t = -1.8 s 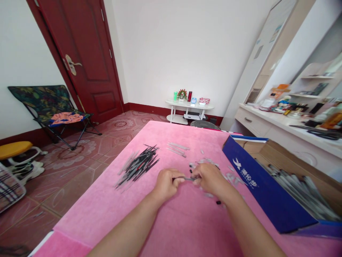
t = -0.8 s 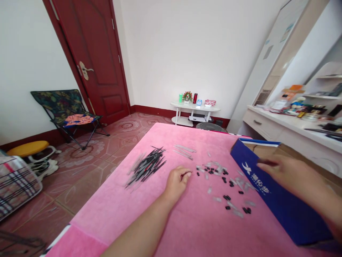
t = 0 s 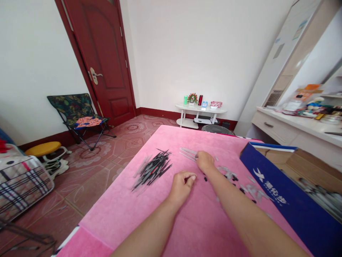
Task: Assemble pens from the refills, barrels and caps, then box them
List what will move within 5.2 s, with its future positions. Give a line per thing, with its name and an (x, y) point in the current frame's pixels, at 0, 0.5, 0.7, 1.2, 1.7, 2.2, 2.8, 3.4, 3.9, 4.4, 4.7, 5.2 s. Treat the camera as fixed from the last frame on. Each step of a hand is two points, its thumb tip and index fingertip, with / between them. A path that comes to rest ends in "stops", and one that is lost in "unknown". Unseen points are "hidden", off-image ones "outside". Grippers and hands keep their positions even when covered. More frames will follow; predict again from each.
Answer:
translucent pen barrel: (190, 157) (170, 160) (144, 148) (145, 149) (174, 162) (180, 165) (184, 168) (182, 167) (184, 168) (182, 166) stops
black pen refill: hidden hidden hidden (166, 176) (214, 158) (206, 159) (197, 163) hidden hidden hidden hidden hidden
small black pen tip: hidden hidden hidden hidden hidden hidden hidden hidden hidden hidden (217, 173) (206, 166)
left hand: (195, 177)/(199, 179) (169, 155)/(171, 154) (154, 147)/(156, 147) (153, 146)/(156, 146) (176, 159)/(176, 159) (181, 164)/(181, 163) (185, 167)/(184, 166) (183, 167)/(182, 166) stops
right hand: (199, 158)/(197, 158) (180, 168)/(177, 165) (172, 172)/(165, 169) (169, 174)/(167, 177) (213, 159)/(214, 157) (210, 160)/(210, 159) (203, 163)/(202, 161) (242, 172)/(238, 169) (238, 175)/(236, 174) (221, 177)/(219, 176) (221, 175)/(218, 173) (209, 167)/(205, 166)

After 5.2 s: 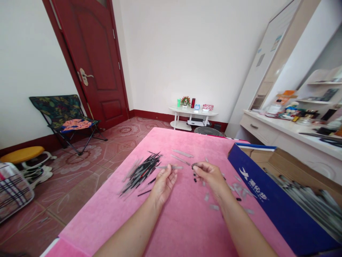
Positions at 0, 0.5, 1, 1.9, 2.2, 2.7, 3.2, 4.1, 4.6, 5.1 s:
translucent pen barrel: (170, 167) (171, 169) (171, 169) (174, 170) (174, 170) (174, 170) (174, 170) (180, 170) stops
small black pen tip: (193, 167) (187, 169) (187, 169) (188, 171) (187, 171) (188, 171) (188, 171) hidden hidden hidden
left hand: (171, 167)/(171, 166) (172, 167)/(172, 167) (173, 168)/(173, 167) (175, 170)/(175, 168) (175, 170)/(175, 167) (174, 169)/(175, 168) (174, 169)/(175, 168) (179, 170)/(184, 172) (181, 170)/(184, 179) (181, 171)/(184, 180)
right hand: (195, 167)/(193, 167) (188, 171)/(189, 169) (189, 171)/(188, 169) (191, 169)/(191, 178) (189, 171)/(189, 175) (189, 170)/(189, 178) (189, 170)/(190, 180) (222, 172)/(215, 166) (223, 178)/(217, 174) (217, 179)/(216, 178)

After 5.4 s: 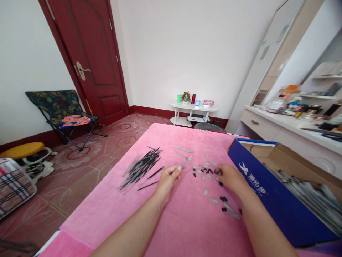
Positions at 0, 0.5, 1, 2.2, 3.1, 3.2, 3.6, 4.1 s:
translucent pen barrel: (182, 167) (182, 167) (185, 168) (174, 164) (188, 171) (188, 171) (187, 172) (191, 173)
clear pen cap: (218, 173) (218, 167) (206, 159) (197, 161) (200, 166) (199, 166) (197, 169) (198, 170)
left hand: (182, 165)/(184, 175) (182, 166)/(185, 175) (184, 169)/(187, 169) (175, 163)/(180, 163) (187, 173)/(188, 173) (187, 173)/(188, 173) (186, 175)/(189, 175) (186, 179)/(190, 176)
right hand: (219, 177)/(216, 173) (215, 168)/(219, 168) (206, 160)/(206, 158) (197, 163)/(196, 159) (203, 164)/(199, 161) (202, 166)/(199, 162) (199, 169)/(197, 168) (199, 171)/(197, 171)

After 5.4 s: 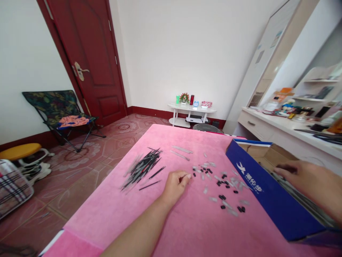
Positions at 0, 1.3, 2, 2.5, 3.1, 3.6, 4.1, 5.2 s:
translucent pen barrel: (181, 156) (170, 162) (156, 150) (155, 150) (156, 154) (168, 159) (168, 162) (172, 165)
black pen refill: (150, 185) (150, 185) (169, 168) (183, 157) (193, 155) (200, 152) (186, 158) hidden
left hand: (190, 175)/(190, 184) (168, 158)/(171, 160) (158, 146)/(161, 147) (155, 147)/(160, 147) (157, 152)/(159, 152) (168, 158)/(169, 157) (171, 161)/(170, 160) (173, 164)/(172, 163)
right hand: (272, 168)/(276, 169) (175, 164)/(173, 162) (157, 179)/(153, 175) (184, 163)/(184, 163) (190, 161)/(188, 158) (190, 155)/(191, 154) (188, 157)/(188, 153) (204, 170)/(202, 170)

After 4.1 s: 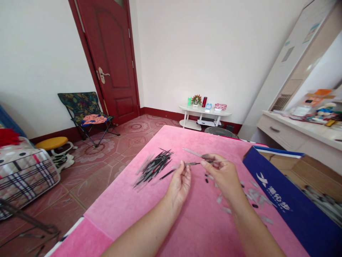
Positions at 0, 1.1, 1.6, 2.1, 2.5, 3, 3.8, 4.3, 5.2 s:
translucent pen barrel: (181, 165) (184, 168) (182, 167) (182, 167) (183, 168) (186, 168) (186, 168) (187, 169) (194, 176)
small black pen tip: hidden (214, 176) (203, 164) (200, 166) (199, 167) (200, 168) (199, 168) (200, 169) (191, 193)
left hand: (183, 164)/(183, 163) (184, 167)/(184, 166) (184, 166)/(183, 165) (184, 166)/(183, 166) (185, 166)/(185, 166) (187, 167)/(187, 166) (187, 167)/(187, 166) (187, 168)/(187, 167) (195, 172)/(199, 174)
right hand: (202, 161)/(202, 157) (218, 177)/(215, 177) (204, 165)/(202, 163) (201, 167)/(199, 165) (201, 168)/(200, 166) (201, 164)/(201, 171) (200, 167)/(201, 172) (203, 164)/(204, 176) (218, 175)/(220, 177)

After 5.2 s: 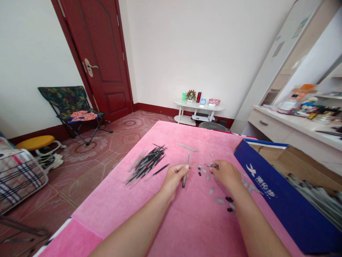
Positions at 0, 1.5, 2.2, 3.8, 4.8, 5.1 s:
translucent pen barrel: (186, 170) (195, 178) (193, 182) hidden hidden hidden
small black pen tip: (183, 186) (184, 191) (184, 198) hidden hidden hidden
clear pen cap: (209, 168) (211, 159) (203, 169) hidden hidden hidden
translucent pen barrel: (186, 147) (186, 147) (186, 147) (186, 147) (180, 146) (162, 152)
left hand: (188, 166)/(192, 168) (198, 176)/(202, 177) (199, 180)/(200, 187) (182, 163)/(190, 166) (179, 160)/(179, 156) (163, 146)/(165, 148)
right hand: (211, 168)/(212, 170) (212, 156)/(210, 156) (204, 165)/(206, 164) (280, 175)/(282, 173) (188, 153)/(187, 152) (175, 160)/(172, 159)

